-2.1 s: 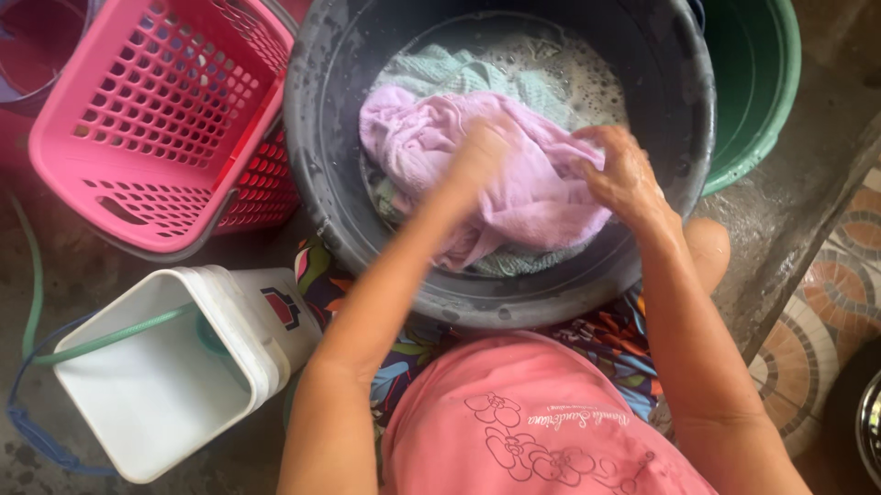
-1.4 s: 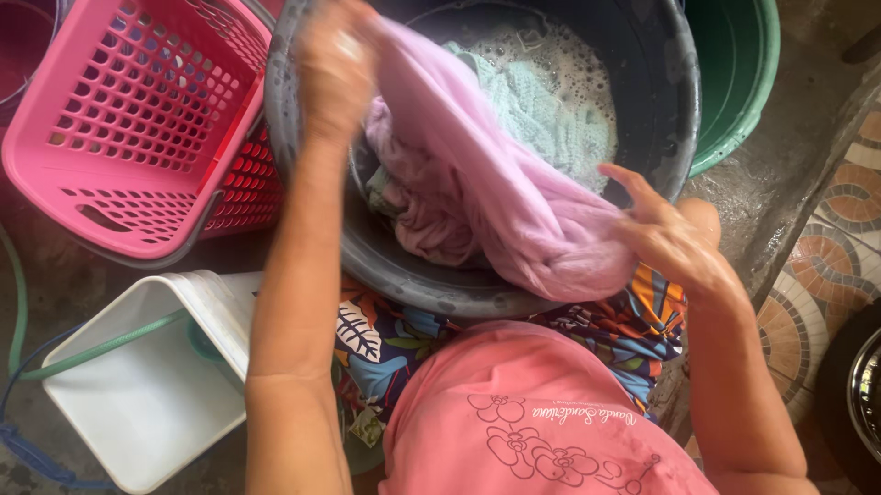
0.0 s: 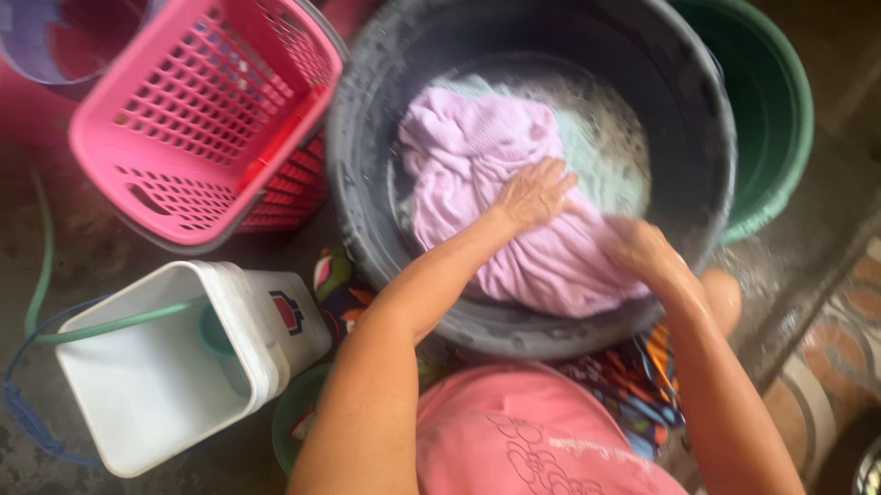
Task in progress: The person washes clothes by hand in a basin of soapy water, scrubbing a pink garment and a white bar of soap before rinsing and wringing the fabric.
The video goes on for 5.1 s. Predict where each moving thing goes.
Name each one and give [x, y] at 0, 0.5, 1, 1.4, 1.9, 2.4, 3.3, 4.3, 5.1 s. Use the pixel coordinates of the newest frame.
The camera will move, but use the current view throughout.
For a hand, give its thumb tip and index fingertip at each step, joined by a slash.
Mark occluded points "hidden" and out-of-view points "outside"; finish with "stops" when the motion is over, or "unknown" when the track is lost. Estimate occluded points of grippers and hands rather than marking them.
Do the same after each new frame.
pink towel-like garment: [502, 206] [524, 227] [526, 227] [521, 215] stops
left hand: [569, 207]/[571, 178] [502, 154]/[503, 125] [491, 158]/[489, 130] [496, 160]/[511, 108] [654, 312]/[671, 311] outside outside outside outside
right hand: [601, 234]/[608, 216] [598, 242]/[601, 209] [551, 258]/[542, 230] [583, 265]/[576, 230] [779, 282]/[798, 253] [746, 337]/[753, 318] [732, 362]/[741, 337] [713, 359]/[725, 336] [717, 357]/[727, 322]

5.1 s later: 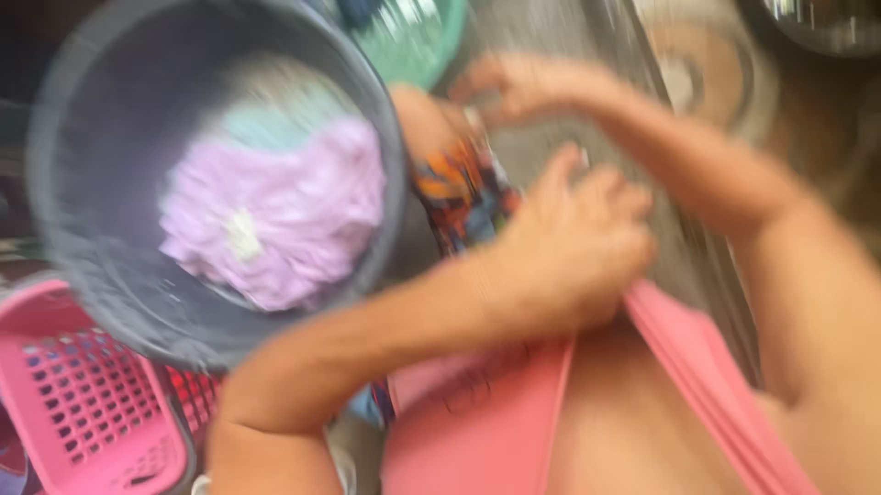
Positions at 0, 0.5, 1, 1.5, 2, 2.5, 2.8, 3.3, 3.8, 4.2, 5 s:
pink towel-like garment: [275, 209] [275, 209] [275, 209] [275, 209] [275, 209] [315, 221] [288, 229] [278, 245] [307, 249] [308, 236] [281, 256]
white bar of soap: [242, 234] [242, 234] [242, 234] [242, 234] [239, 269] [268, 254] [199, 258] [196, 240] [192, 220] hidden hidden
left hand: [604, 274]/[619, 260] [632, 262]/[653, 243] [636, 313]/[621, 304] [589, 428]/[591, 375] [225, 249]/[196, 245] [268, 254]/[261, 247] [197, 252]/[201, 249] [310, 230]/[303, 219] [212, 214]/[215, 209] [253, 178]/[257, 154] [187, 164]/[190, 159]

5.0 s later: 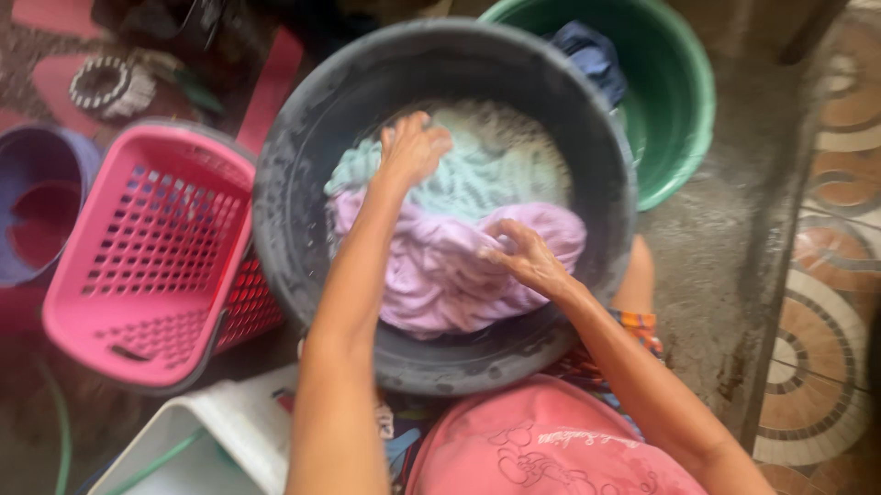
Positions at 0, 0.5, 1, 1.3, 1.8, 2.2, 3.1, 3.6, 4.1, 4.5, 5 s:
pink towel-like garment: [454, 261] [487, 230] [450, 246] [475, 240] [463, 255] [503, 221] [476, 241] [473, 251] [488, 240] [500, 224] [495, 237]
left hand: [450, 145]/[449, 142] [464, 179]/[458, 150] [516, 147]/[507, 146] [484, 140]/[476, 148] [529, 178]/[528, 166] [487, 194]/[479, 172] [514, 163]/[508, 161] [526, 154]/[516, 160] [477, 125]/[470, 151] [514, 183]/[486, 140] [421, 185]/[420, 174]
right hand: [482, 256]/[489, 243] [520, 146]/[511, 150] [489, 141]/[470, 150] [491, 148]/[472, 155] [492, 154]/[472, 158] [546, 105]/[523, 124] [480, 181]/[487, 179] [495, 181]/[515, 165] [499, 202]/[491, 182] [506, 170]/[514, 137] [547, 140]/[516, 149]

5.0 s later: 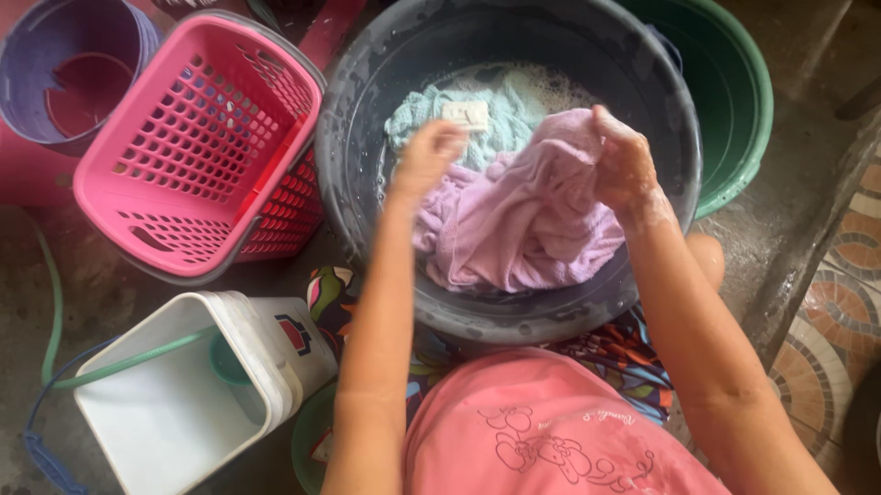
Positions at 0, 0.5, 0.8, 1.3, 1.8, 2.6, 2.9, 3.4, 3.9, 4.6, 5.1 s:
pink towel-like garment: [523, 206] [506, 179] [508, 214] [510, 214] [493, 216] [511, 211] [518, 217] [502, 214] [507, 208] [508, 204] [504, 211]
left hand: [458, 140]/[459, 129] [485, 115]/[488, 99] [543, 107]/[539, 106] [509, 103]/[517, 102] [582, 101]/[567, 124] [469, 94]/[469, 85] [515, 171]/[537, 153] outside [650, 426]/[643, 417] outside outside/[677, 489]
right hand: [602, 115]/[567, 119] [580, 104]/[554, 104] [522, 137]/[506, 139] [502, 175]/[521, 145] [510, 160]/[538, 123] [549, 150]/[548, 153] [554, 156]/[549, 160] [549, 162]/[548, 163] [555, 157]/[553, 157] [552, 158]/[548, 156] [549, 161]/[550, 159]

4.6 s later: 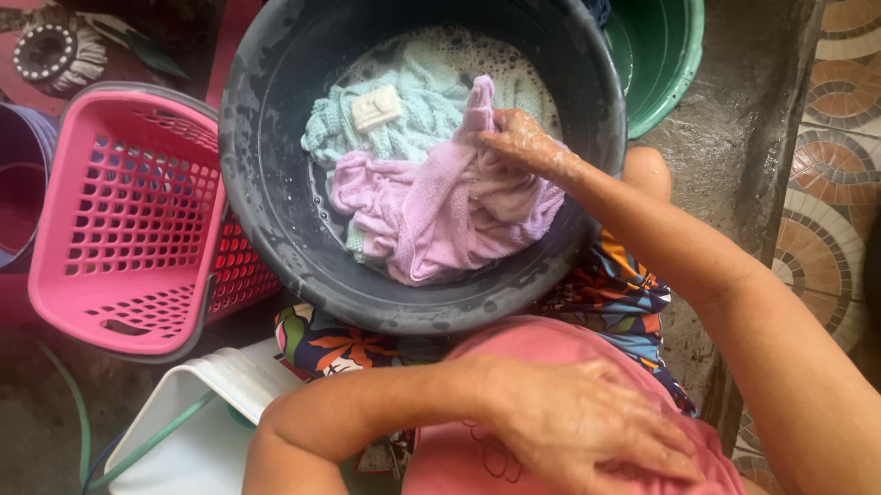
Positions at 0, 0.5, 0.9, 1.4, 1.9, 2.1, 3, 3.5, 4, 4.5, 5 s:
pink towel-like garment: [447, 199] [449, 205] [449, 212] [445, 214] [442, 218] [441, 218] [455, 169] [440, 199] [441, 207] [435, 210] [446, 206]
left hand: [623, 489]/[687, 465] [658, 457]/[678, 442] [689, 478]/[713, 475] [727, 440]/[744, 417] [693, 447]/[730, 434] [726, 448]/[757, 437] [455, 203]/[432, 193] [490, 152]/[457, 121] [498, 151]/[488, 134] [473, 141]/[480, 147] [429, 142]/[418, 152]
right hand: [474, 141]/[471, 139] [475, 142]/[478, 138] [474, 146]/[473, 143] [470, 147]/[472, 148] [462, 159]/[464, 157] [460, 156]/[462, 154] [476, 30]/[446, 34] [494, 93]/[469, 101] [471, 128]/[441, 140] [442, 123]/[424, 140] [437, 114]/[434, 139]

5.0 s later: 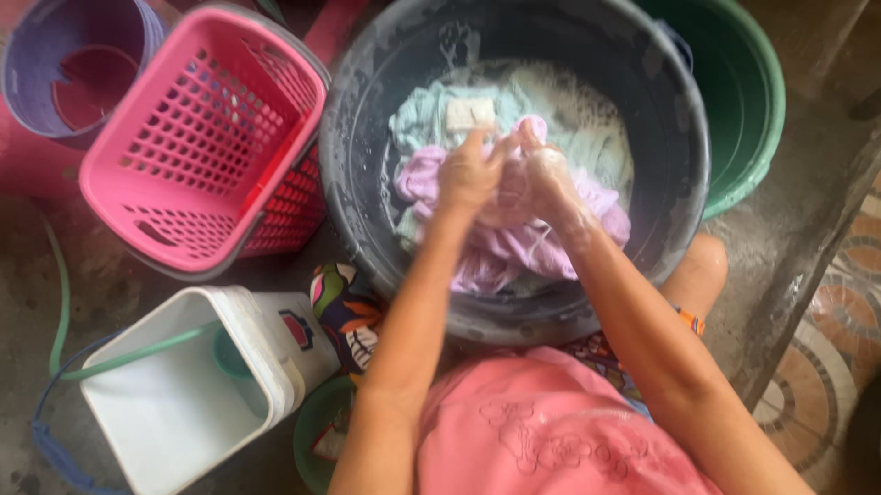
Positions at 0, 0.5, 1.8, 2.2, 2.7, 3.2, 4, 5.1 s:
pink towel-like garment: [509, 213] [479, 172] [512, 216] [508, 205] [473, 168] [447, 128] [515, 207] [502, 213]
left hand: [522, 149]/[505, 155] [415, 112]/[414, 121] [559, 112]/[540, 130] [477, 106]/[489, 101] [320, 50]/[326, 76] [157, 39]/outside [522, 133]/[525, 111] [504, 140]/[493, 150]
right hand: [531, 128]/[517, 150] [569, 133]/[527, 117] [500, 142]/[495, 142] [491, 131]/[491, 113] [541, 153]/[537, 138] [580, 49]/[559, 61] [538, 148]/[514, 155] [516, 126]/[501, 137]

